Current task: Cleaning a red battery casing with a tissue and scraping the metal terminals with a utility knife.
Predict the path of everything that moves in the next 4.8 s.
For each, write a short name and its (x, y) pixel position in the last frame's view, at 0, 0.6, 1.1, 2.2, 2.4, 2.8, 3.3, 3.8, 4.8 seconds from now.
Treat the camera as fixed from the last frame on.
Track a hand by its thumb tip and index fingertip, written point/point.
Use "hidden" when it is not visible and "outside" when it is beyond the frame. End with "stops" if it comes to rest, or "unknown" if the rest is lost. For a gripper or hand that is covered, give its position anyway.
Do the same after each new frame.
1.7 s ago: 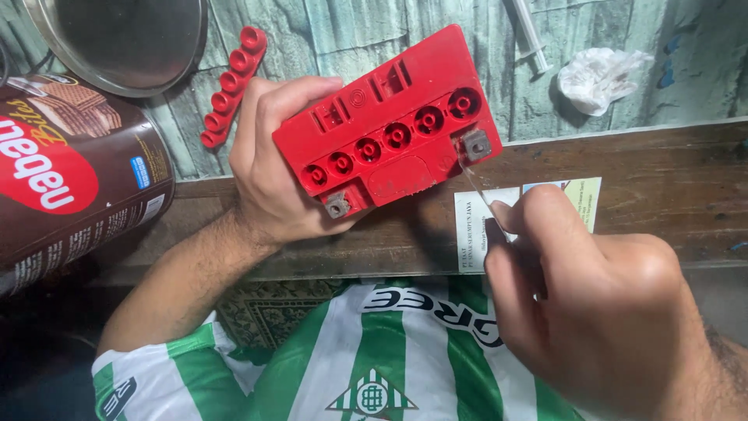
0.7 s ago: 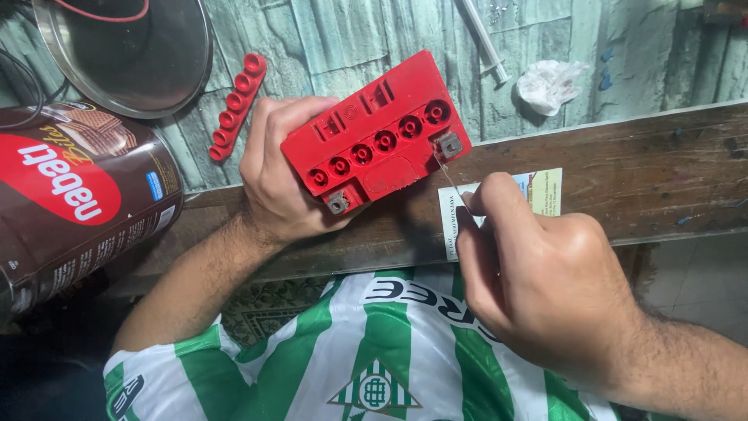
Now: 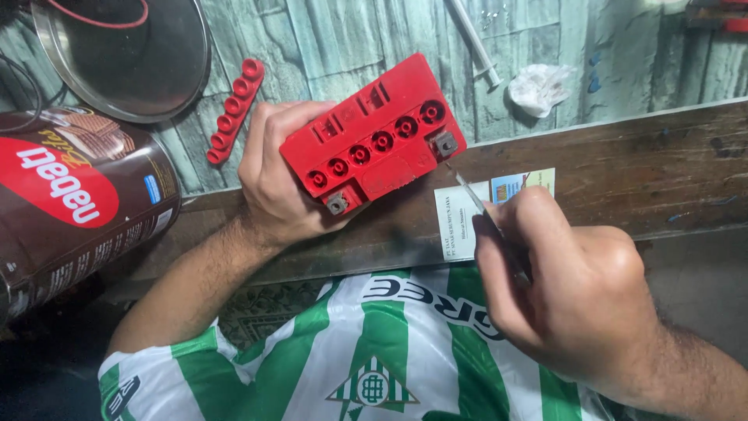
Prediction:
red battery: (373, 140) (369, 144) (366, 144) (359, 135) (358, 134) (356, 133) (359, 137) (358, 134) (354, 129)
flat metal knife blade: (484, 213) (607, 168) (474, 180) (477, 175) (489, 174) (475, 171) (471, 172) (473, 176) (476, 160)
left hand: (379, 195)/(320, 111) (367, 168)/(298, 76) (358, 166)/(289, 68) (344, 155)/(288, 59) (337, 154)/(288, 59) (334, 158)/(287, 59) (346, 155)/(288, 62) (347, 156)/(288, 57) (349, 156)/(277, 57)
right hand: (488, 237)/(512, 255) (592, 180)/(586, 174) (516, 175)/(506, 177) (512, 180)/(504, 167) (525, 178)/(522, 166) (497, 173)/(494, 167) (500, 175)/(494, 164) (505, 163)/(500, 159) (498, 149)/(497, 153)

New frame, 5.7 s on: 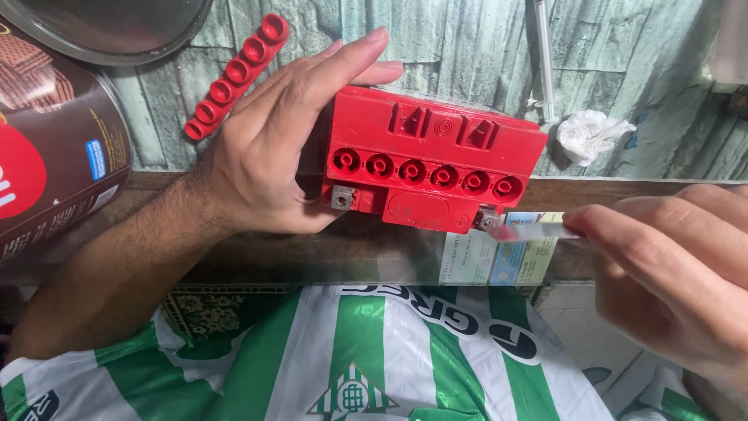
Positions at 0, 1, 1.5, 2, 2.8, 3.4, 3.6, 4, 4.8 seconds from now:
red battery: (432, 164) (445, 157) (444, 159) (449, 158) (449, 160) (444, 164) stops
flat metal knife blade: (543, 232) hidden hidden (598, 220) (567, 226) (562, 213) (553, 226) (538, 226) (583, 241)
left hand: (411, 188)/(358, 47) (415, 172)/(372, 39) (403, 175)/(366, 68) (393, 177)/(362, 86) (391, 180)/(364, 82) (403, 182)/(373, 65) (411, 196)/(371, 59) (423, 192)/(379, 52) (427, 186)/(383, 51)

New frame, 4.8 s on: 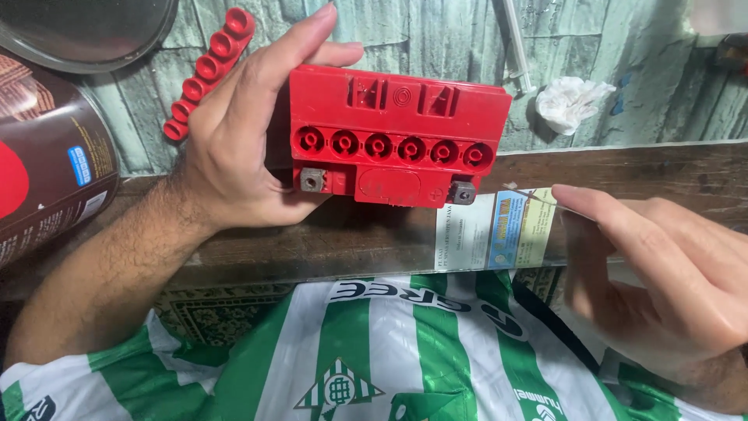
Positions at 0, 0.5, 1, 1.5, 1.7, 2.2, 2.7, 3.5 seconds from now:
flat metal knife blade: (552, 205) (508, 183) (513, 184) (511, 197) (507, 186) (533, 184) (538, 190) (518, 211)
left hand: (387, 163)/(313, 22) (381, 174)/(315, 25) (370, 159)/(312, 29) (369, 170)/(303, 26) (365, 170)/(306, 25) (372, 163)/(306, 27) (380, 163)/(305, 31) (397, 212)/(421, 244)
right hand: (595, 196)/(562, 186) (548, 201)/(528, 154) (583, 196)/(531, 151) (602, 192)/(536, 175) (568, 182)/(528, 158) (570, 176)/(553, 180) (558, 193)/(562, 186) (549, 216)/(542, 202)

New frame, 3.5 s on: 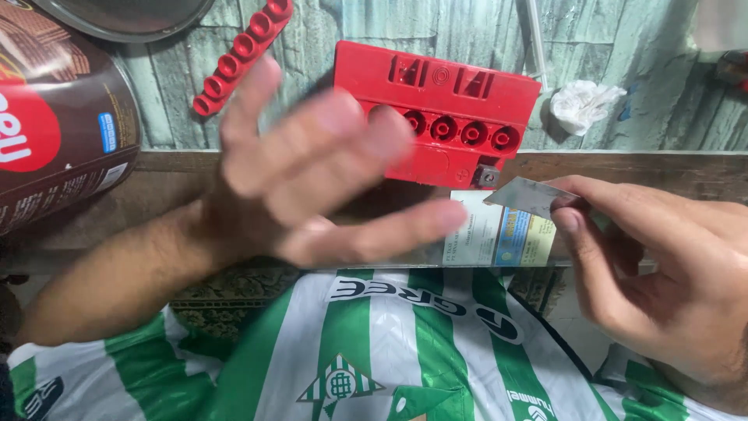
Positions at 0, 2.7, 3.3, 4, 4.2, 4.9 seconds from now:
flat metal knife blade: (535, 198) hidden (565, 163) (522, 245) (516, 247) (538, 168)
left hand: (424, 191)/(452, 214) (409, 187)/(364, 29) (401, 181)/(352, 35) stops
right hand: (566, 202)/(559, 190) outside (618, 184)/(623, 149) (525, 206)/(490, 184) (556, 193)/(483, 180) (582, 170)/(575, 159)

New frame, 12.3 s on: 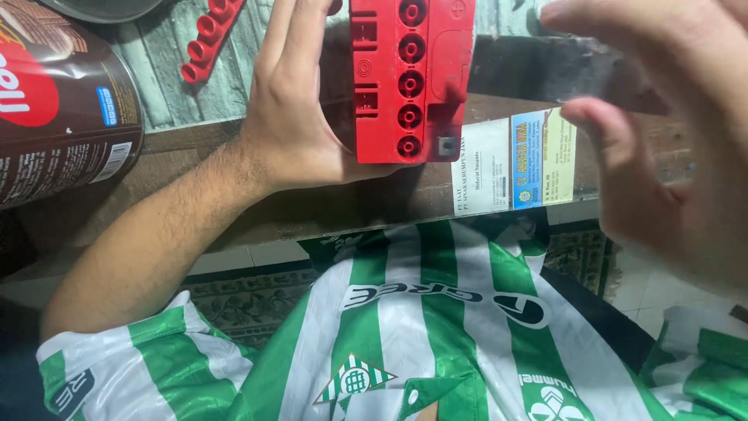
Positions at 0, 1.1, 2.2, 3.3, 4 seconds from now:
red battery: (411, 68) (399, 74) (394, 91) (418, 81) hidden
flat metal knife blade: (555, 71) (503, 163) (530, 167) (572, 88) (547, 113)
left hand: (428, 150)/outside (423, 138)/(352, 5) (382, 141)/(330, 44) (407, 131)/(326, 61) unknown
right hand: (572, 81)/(546, 28) (545, 182)/(512, 130) (535, 185)/(551, 114) (563, 126)/(595, 82) (574, 115)/(575, 114)

